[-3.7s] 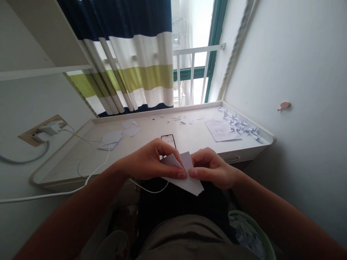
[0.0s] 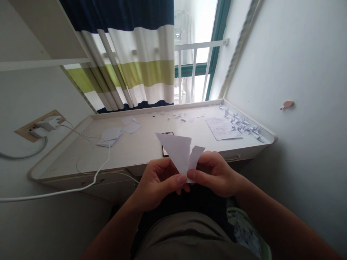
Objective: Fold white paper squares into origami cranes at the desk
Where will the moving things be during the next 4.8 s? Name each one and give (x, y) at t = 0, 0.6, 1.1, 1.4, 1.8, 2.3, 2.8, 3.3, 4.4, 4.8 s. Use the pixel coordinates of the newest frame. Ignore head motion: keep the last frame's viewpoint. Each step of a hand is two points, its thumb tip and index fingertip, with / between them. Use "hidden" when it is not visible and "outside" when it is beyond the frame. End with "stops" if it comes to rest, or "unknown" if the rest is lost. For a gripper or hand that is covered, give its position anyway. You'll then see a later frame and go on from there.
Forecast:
white paper square: (178, 151) (174, 153) (171, 156) (172, 158) (172, 158) (175, 161) (175, 164) (167, 145) (178, 144) (176, 148)
narrow white paper strip: (194, 162) (191, 170) (191, 169) (191, 174) (192, 171) (197, 175) (201, 175) (207, 128) (204, 132) (204, 132)
left hand: (189, 175)/(188, 176) (187, 176)/(188, 177) (183, 174)/(187, 176) (186, 172)/(187, 179) (187, 174)/(186, 177) (191, 177)/(188, 184) (189, 182)/(190, 187) (180, 153)/(176, 161) (180, 155)/(177, 154) (183, 157)/(182, 148)
right hand: (186, 177)/(186, 185) (187, 180)/(185, 190) (187, 176)/(184, 184) (186, 177)/(182, 189) (188, 176)/(183, 186) (189, 177)/(182, 185) (195, 178)/(193, 189) (207, 129)/(211, 137) (185, 145)/(187, 155) (178, 162)/(183, 164)

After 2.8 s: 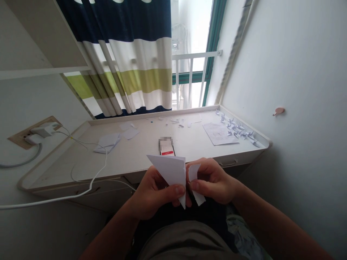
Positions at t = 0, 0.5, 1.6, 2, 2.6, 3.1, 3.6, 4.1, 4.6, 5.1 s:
white paper square: (172, 171) (164, 151) (175, 150) (173, 155) (177, 165) (180, 166) (178, 172) (181, 167) (180, 170) (179, 173)
narrow white paper strip: (195, 183) (204, 134) (200, 139) stops
left hand: (186, 189)/(187, 194) (177, 160)/(173, 167) (177, 162)/(174, 160) (180, 164)/(179, 154) (173, 160)/(174, 157) (174, 163)/(172, 162) (168, 165)/(170, 165) (169, 166)/(175, 166) (171, 167)/(172, 159) (171, 162)/(172, 166)
right hand: (191, 186)/(189, 196) (204, 135)/(208, 143) (181, 151)/(184, 161) (175, 169)/(180, 171) (188, 156)/(191, 162) (187, 159)/(184, 163) (191, 165)/(187, 167) (192, 156)/(195, 155) (181, 165)/(184, 168) (180, 168)/(184, 171)

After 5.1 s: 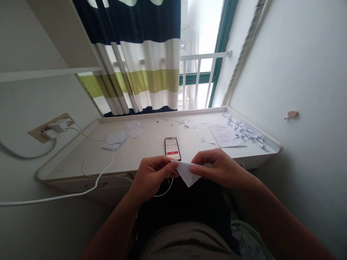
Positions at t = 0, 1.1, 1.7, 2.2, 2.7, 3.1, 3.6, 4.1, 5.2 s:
white paper square: (187, 173) (187, 171) (185, 170) (186, 169) (186, 170) (185, 157) (191, 171) (195, 175) (196, 176)
left hand: (179, 162)/(179, 166) (183, 161)/(183, 166) (186, 165)/(186, 167) (186, 165)/(185, 165) (186, 163)/(184, 167) (188, 163)/(186, 172) (191, 175)/(188, 187) (196, 181)/(189, 191) (195, 181)/(189, 190)
right hand: (189, 168)/(192, 172) (189, 167)/(190, 169) (189, 167)/(189, 169) (189, 166)/(190, 170) (192, 167)/(199, 176) (192, 159)/(196, 170) (189, 167)/(197, 177) (190, 159)/(190, 167) (189, 154)/(187, 160)

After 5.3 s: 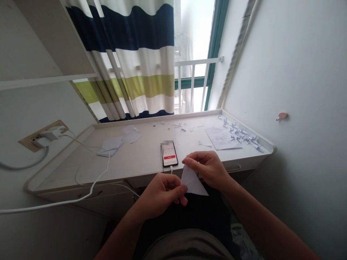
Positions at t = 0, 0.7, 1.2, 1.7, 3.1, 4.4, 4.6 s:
white paper square: (191, 181) (186, 169) (185, 165) (182, 164) (182, 174) (185, 161) (186, 159)
left hand: (190, 186)/(185, 196) (186, 176)/(183, 183) (182, 166)/(185, 177) (181, 168)/(181, 174) (185, 168)/(180, 176) (178, 154)/(178, 164) (176, 154)/(176, 165)
right hand: (183, 159)/(182, 164) (185, 156)/(187, 169) (185, 157)/(188, 167) (186, 160)/(186, 171) (185, 168)/(188, 176) (194, 151)/(197, 166) (196, 150)/(191, 154)

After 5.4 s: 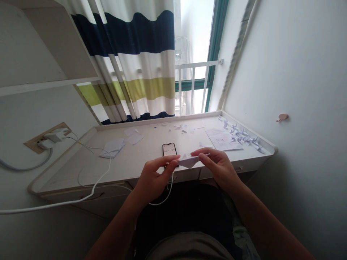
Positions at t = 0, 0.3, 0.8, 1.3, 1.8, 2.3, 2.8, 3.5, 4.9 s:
white paper square: (188, 161) (188, 168) (180, 159) (180, 162) (183, 168) (183, 170) (181, 173) (180, 164) (180, 146)
left hand: (177, 162)/(181, 157) (180, 170)/(179, 155) (177, 162)/(166, 147) (179, 164)/(174, 165) (175, 162)/(174, 161) (177, 166)/(177, 167) (179, 167)/(179, 165) (178, 158)/(181, 159) (177, 148)/(177, 147)
right hand: (194, 154)/(191, 156) (189, 162)/(187, 155) (185, 160)/(182, 155) (184, 162)/(184, 161) (189, 160)/(186, 161) (188, 165)/(197, 164) (185, 168)/(184, 168) (181, 157)/(181, 161) (183, 149)/(183, 148)

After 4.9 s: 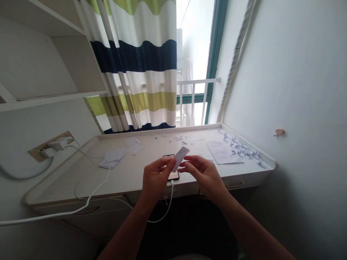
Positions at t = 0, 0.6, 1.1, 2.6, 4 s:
white paper square: (179, 158) (185, 170) (184, 168) (181, 174) (176, 172)
left hand: (177, 160)/(177, 159) (181, 170)/(172, 159) (181, 171)/(179, 160) (180, 170)/(179, 173) (178, 166)/(175, 171)
right hand: (183, 162)/(183, 161) (190, 165)/(198, 164) (191, 168)/(188, 162) (182, 169)/(181, 170) (196, 160)/(199, 168)

